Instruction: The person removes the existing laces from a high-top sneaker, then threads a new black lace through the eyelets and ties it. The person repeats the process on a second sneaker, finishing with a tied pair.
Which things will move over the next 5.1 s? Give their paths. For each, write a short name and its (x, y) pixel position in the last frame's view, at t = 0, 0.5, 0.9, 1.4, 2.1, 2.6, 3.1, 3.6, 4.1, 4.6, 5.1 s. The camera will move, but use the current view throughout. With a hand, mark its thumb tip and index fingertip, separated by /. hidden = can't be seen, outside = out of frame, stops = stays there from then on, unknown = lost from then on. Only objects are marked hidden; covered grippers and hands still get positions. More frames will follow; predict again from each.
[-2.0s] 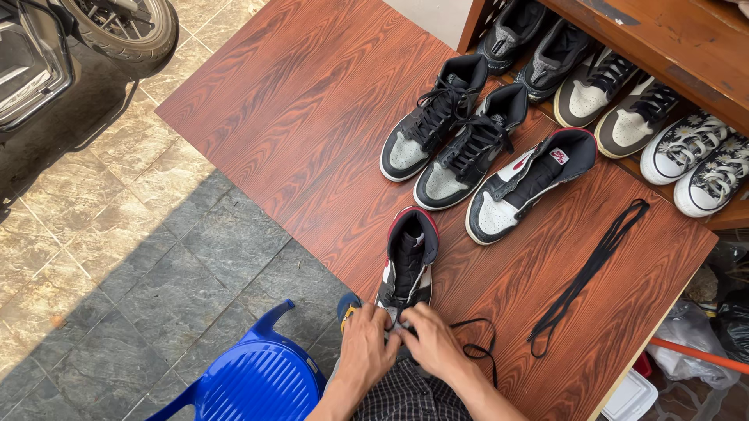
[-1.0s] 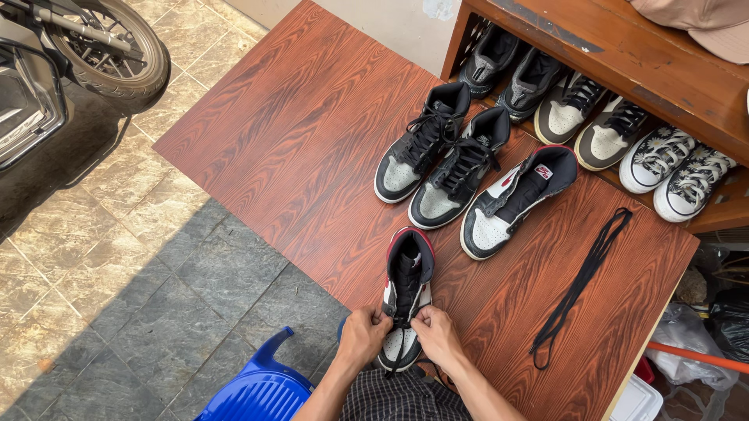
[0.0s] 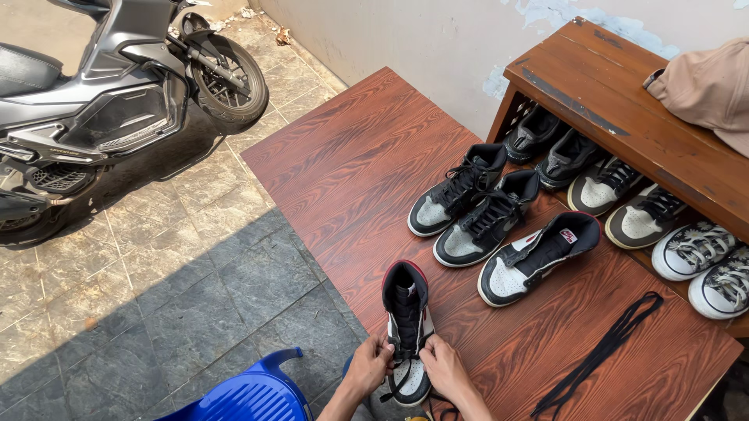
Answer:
black, white and red high-top sneaker: (406, 331) (410, 329) (402, 325) (401, 317) (402, 317) (400, 320) (431, 324) (430, 328) stops
black shoelace: (406, 353) (412, 356) (401, 353) (398, 345) (407, 344) (396, 349) (422, 353) (433, 355) (440, 364) (433, 360) (425, 356)
left hand: (391, 345)/(389, 351) (395, 348)/(390, 351) (392, 343)/(381, 349) (385, 338)/(379, 340) (376, 330)/(368, 330) (382, 343)/(376, 337) (402, 338)/(396, 336) (408, 346)/(401, 346) (409, 351)/(405, 339) (397, 342)/(391, 344) (407, 347)/(403, 337)
right hand: (424, 348)/(429, 354) (433, 349)/(429, 355) (416, 346)/(421, 348) (416, 343)/(421, 347) (446, 352)/(449, 364) (409, 323)/(426, 334) (443, 332)/(450, 343) (463, 364)/(467, 368) (471, 388)/(479, 374) (475, 363)/(476, 371) (449, 362)/(462, 353)

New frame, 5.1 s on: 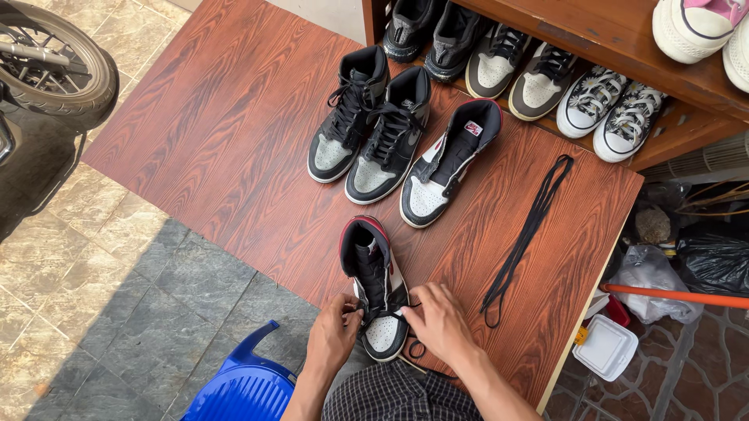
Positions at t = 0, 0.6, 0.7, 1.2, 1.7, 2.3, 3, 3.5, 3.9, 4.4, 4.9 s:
left hand: (360, 312)/(354, 304) (359, 310)/(352, 310) (354, 309)/(347, 311) (323, 316)/(312, 306) (358, 309)/(353, 307) (317, 311)/(305, 298) (299, 302)/(292, 303) (357, 313)/(356, 298) (317, 302)/(312, 304) (296, 308)/(283, 293) (330, 307)/(323, 304)
right hand: (406, 308)/(416, 292) (402, 304)/(406, 305) (415, 302)/(419, 307) (467, 310)/(473, 304) (397, 301)/(401, 298) (442, 287)/(447, 267) (442, 291)/(447, 297) (393, 300)/(408, 293) (394, 290)/(403, 293) stops

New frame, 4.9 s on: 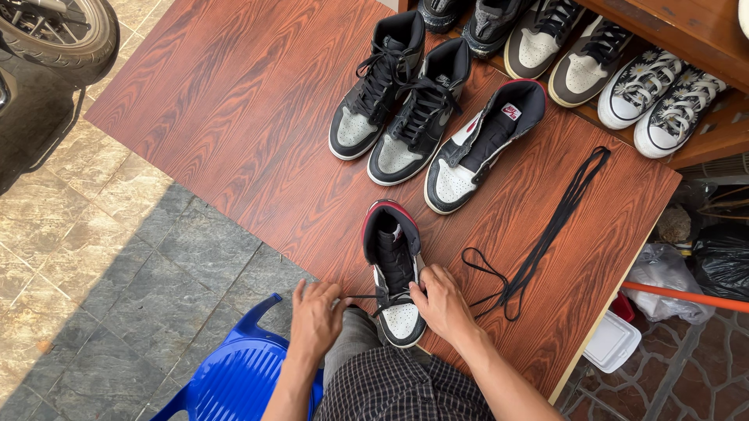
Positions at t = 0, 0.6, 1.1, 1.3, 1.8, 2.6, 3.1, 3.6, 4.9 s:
black, white and red high-top sneaker: (394, 272) (393, 268) (395, 269) (395, 269) (395, 271) (399, 270) (398, 271) (401, 275) (365, 265)
black shoelace: (389, 299) (392, 297) (397, 298) (401, 299) (392, 305) (409, 340) (403, 326) (390, 304) (370, 291)
left hand: (349, 296)/(342, 292) (375, 295)/(368, 287) (381, 295)/(374, 291) (385, 305)/(370, 289) (386, 319)/(367, 302) (413, 388)/(397, 366) (397, 317)/(396, 315) (383, 316)/(378, 329) (309, 216)/(306, 211)
right hand: (412, 285)/(423, 290) (406, 294)/(415, 287) (423, 295)/(428, 300) (431, 286)/(436, 298) (408, 316)/(413, 301) (428, 357)/(426, 354) (414, 330)/(408, 315) (406, 319)/(402, 296) (409, 316)/(414, 318)

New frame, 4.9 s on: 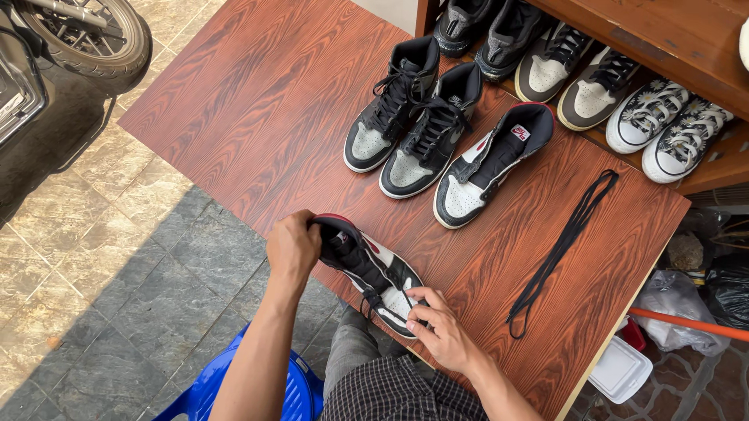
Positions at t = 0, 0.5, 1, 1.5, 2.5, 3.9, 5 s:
black, white and red high-top sneaker: (369, 272) (323, 237) (320, 234) (319, 232) (319, 233) (323, 239) (319, 244)
black shoelace: (372, 299) (415, 312) (346, 257) (429, 321) (394, 300) (400, 296) (391, 289)
left hand: (317, 223)/(314, 218) (261, 198)/(257, 190) (320, 220)/(281, 188) (319, 219)/(280, 183) (318, 221)/(281, 186) (319, 226)/(282, 189) (313, 229)/(277, 193)
right hand: (409, 325)/(414, 328) (466, 342)/(473, 352) (353, 259)/(360, 247) (484, 352)/(497, 357) (404, 281)/(412, 266) (401, 329)/(410, 331) (377, 314)/(386, 315)

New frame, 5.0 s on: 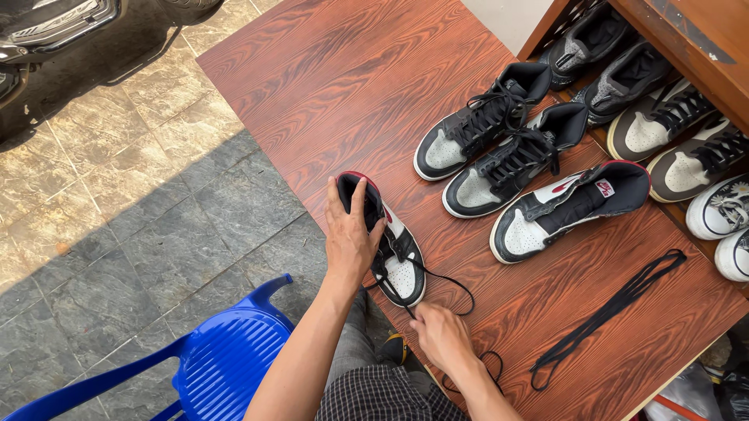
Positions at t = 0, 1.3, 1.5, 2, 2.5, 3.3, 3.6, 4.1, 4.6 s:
black, white and red high-top sneaker: (386, 240) (386, 253) (386, 253) (378, 253) (387, 217) (385, 226) stops
black shoelace: (435, 302) (446, 319) (463, 348) (455, 301) (388, 307) (432, 316) (458, 344) (476, 367) (448, 379)
left hand: (383, 223)/(361, 179) (349, 279)/(352, 279) (326, 282)/(327, 284) (363, 285)/(355, 284) (323, 256)/(327, 265) (421, 313)/(431, 313) (440, 332)/(447, 333) (440, 346)/(450, 345) (375, 312)/(389, 314)
right hand: (415, 322)/(424, 326) (455, 285)/(460, 286) (489, 287)/(496, 288) (385, 271)/(404, 270) (408, 228)/(416, 230) (432, 316)/(428, 307) (445, 350)/(443, 345) (455, 392)/(458, 390) (458, 400)/(460, 400)

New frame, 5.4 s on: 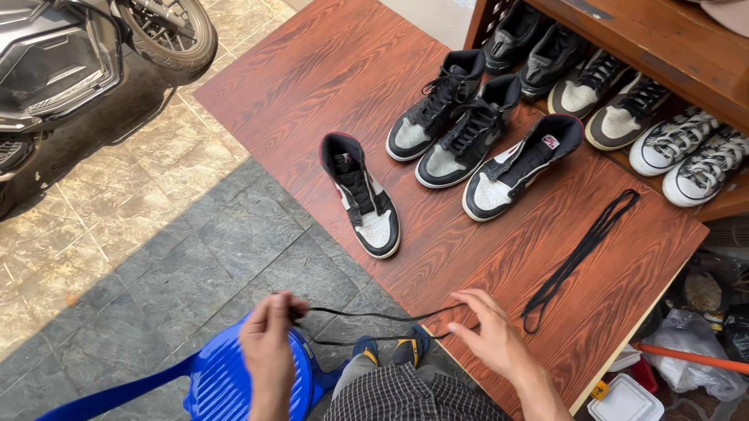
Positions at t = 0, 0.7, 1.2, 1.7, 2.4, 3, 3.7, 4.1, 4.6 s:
black shoelace: (380, 320) (229, 355) (307, 342) (331, 342) (417, 353) (477, 374) (518, 360) stops
left hand: (279, 299)/(295, 298) (20, 351)/(42, 349) (243, 312)/(257, 308) (280, 308)/(283, 310) (411, 340)/(414, 346) (473, 349)/(468, 355) (510, 337)/(505, 346) (503, 335)/(498, 342) (509, 342)/(512, 346)
right hand: (450, 327)/(454, 293) (380, 348)/(382, 354) (338, 360)/(348, 361) (379, 339)/(387, 347) (421, 387)/(433, 393) (499, 376)/(499, 360) (535, 363)/(522, 354) (540, 365)/(535, 351) (529, 361)/(519, 345)

